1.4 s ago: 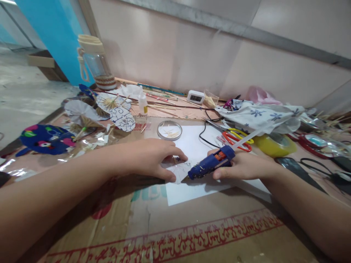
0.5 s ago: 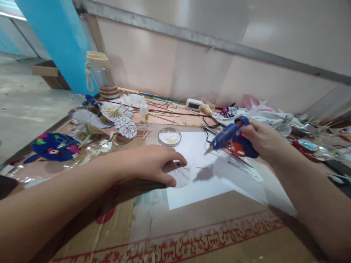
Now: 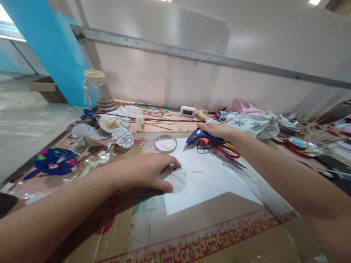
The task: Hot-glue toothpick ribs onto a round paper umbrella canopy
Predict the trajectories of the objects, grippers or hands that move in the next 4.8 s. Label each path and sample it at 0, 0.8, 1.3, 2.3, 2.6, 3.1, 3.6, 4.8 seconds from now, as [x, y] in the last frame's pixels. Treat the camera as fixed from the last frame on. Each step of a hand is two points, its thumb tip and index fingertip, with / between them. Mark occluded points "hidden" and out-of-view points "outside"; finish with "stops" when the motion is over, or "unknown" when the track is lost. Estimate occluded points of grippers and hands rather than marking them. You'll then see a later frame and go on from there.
short wooden toothpick rib: [197, 172] [197, 172] [197, 172] [197, 172] [197, 172] [197, 172] hidden [188, 177]
left hand: [170, 190]/[177, 168] [173, 192]/[184, 169] [172, 193]/[184, 173] stops
right hand: [193, 123]/[201, 136] [199, 169]/[198, 173] [202, 165]/[200, 169] [199, 165]/[198, 171] [200, 162]/[200, 167] [193, 162]/[191, 165] [196, 197]/[197, 201] [197, 170]/[191, 178]

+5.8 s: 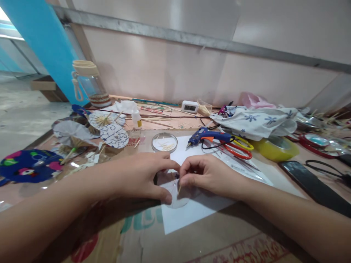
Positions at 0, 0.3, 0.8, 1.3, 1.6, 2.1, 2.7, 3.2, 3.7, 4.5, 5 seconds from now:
short wooden toothpick rib: [179, 188] [181, 176] [184, 167] [181, 183] [180, 192] [181, 195] [179, 197] [178, 197] [178, 196] [179, 198] [178, 199]
left hand: [169, 203]/[173, 182] [170, 202]/[172, 184] [184, 173]/[180, 181] [172, 190]/[177, 177] [173, 203]/[176, 188] [173, 203]/[177, 186] [173, 203]/[178, 185] [173, 203]/[178, 186] [173, 203]/[177, 184] [173, 203]/[182, 183] [173, 202]/[183, 183]
right hand: [174, 184]/[182, 182] [174, 172]/[188, 170] [178, 160]/[188, 161] [182, 173]/[183, 175] [180, 187]/[180, 191] [178, 190]/[180, 194] [177, 190]/[179, 195] [179, 189]/[176, 195] [182, 179]/[179, 188] [188, 195]/[176, 199] [191, 192]/[178, 196]

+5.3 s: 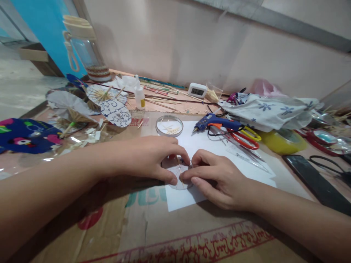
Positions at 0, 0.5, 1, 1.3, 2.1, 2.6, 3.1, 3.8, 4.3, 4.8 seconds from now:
blue hot glue gun: [217, 122] [217, 122] [217, 122] [217, 122] [217, 122] [217, 122] [212, 121] [237, 103] [268, 97] [226, 146]
round floral paper canopy: [179, 177] [179, 177] [179, 177] [179, 177] [179, 177] [179, 177] [179, 177] [179, 177] [178, 168] [176, 172]
left hand: [176, 184]/[186, 166] [176, 184]/[185, 165] [176, 185]/[185, 165] [176, 185]/[185, 166] [173, 184]/[184, 166] [172, 181]/[185, 166] [169, 165]/[176, 157] [170, 149]/[169, 147] [172, 178]/[182, 157] [172, 167]/[177, 159]
right hand: [194, 179]/[181, 181] [193, 179]/[181, 183] [193, 178]/[181, 182] [194, 179]/[182, 183] [193, 181]/[182, 186] [211, 146]/[202, 145] [221, 126]/[215, 117] [242, 106]/[234, 108] [275, 109]/[248, 113] [222, 166]/[210, 157]

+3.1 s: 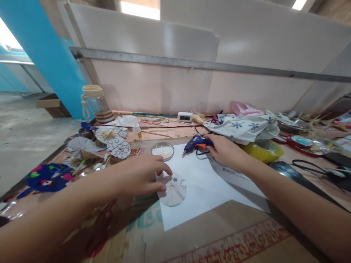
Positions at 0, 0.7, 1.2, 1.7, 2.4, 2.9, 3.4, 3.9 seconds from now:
blue hot glue gun: [200, 142] [211, 129] [221, 128] [208, 164] [205, 166] [203, 168] [198, 195] [198, 196]
round floral paper canopy: [173, 191] [173, 191] [171, 189] [169, 192] [167, 196] [162, 187] stops
short wooden toothpick rib: [172, 196] [172, 196] hidden hidden [170, 193] [166, 189] stops
left hand: [164, 187]/[171, 179] [165, 172]/[165, 171] [169, 200]/[177, 178] [167, 189]/[172, 181] [165, 183]/[155, 188] [153, 167]/[151, 173] [150, 166]/[156, 169] [127, 139]/[126, 142]
right hand: [208, 146]/[202, 139] [214, 131]/[210, 132] [222, 138]/[216, 138] [205, 181]/[199, 175] [203, 183]/[199, 178] [201, 186]/[201, 185] [204, 223]/[175, 188] [206, 222]/[176, 188]

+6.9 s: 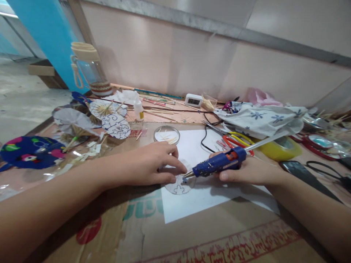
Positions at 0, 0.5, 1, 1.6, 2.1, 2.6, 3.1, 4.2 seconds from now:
blue hot glue gun: [219, 163] [215, 165] [217, 164] [215, 164] [214, 164] [214, 165] [215, 166] [217, 170]
left hand: [176, 179]/[185, 177] [173, 185]/[186, 175] [174, 187]/[186, 175] [175, 186]/[188, 174] [174, 188]/[188, 175] stops
right hand: [213, 178]/[214, 177] [206, 180]/[200, 172] [207, 179]/[201, 171] [205, 180]/[201, 173] [205, 180]/[198, 171] [206, 182]/[199, 173] [207, 183]/[200, 174] [211, 188]/[209, 185]

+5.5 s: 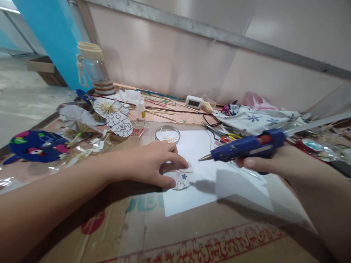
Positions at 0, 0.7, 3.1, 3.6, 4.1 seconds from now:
blue hot glue gun: [247, 148] [211, 162] [267, 125] [221, 136] [209, 145]
right hand: [230, 159]/[231, 157] [205, 175]/[203, 173] [255, 121]/[247, 144] [207, 122]/[221, 136] [174, 129]/[168, 132]

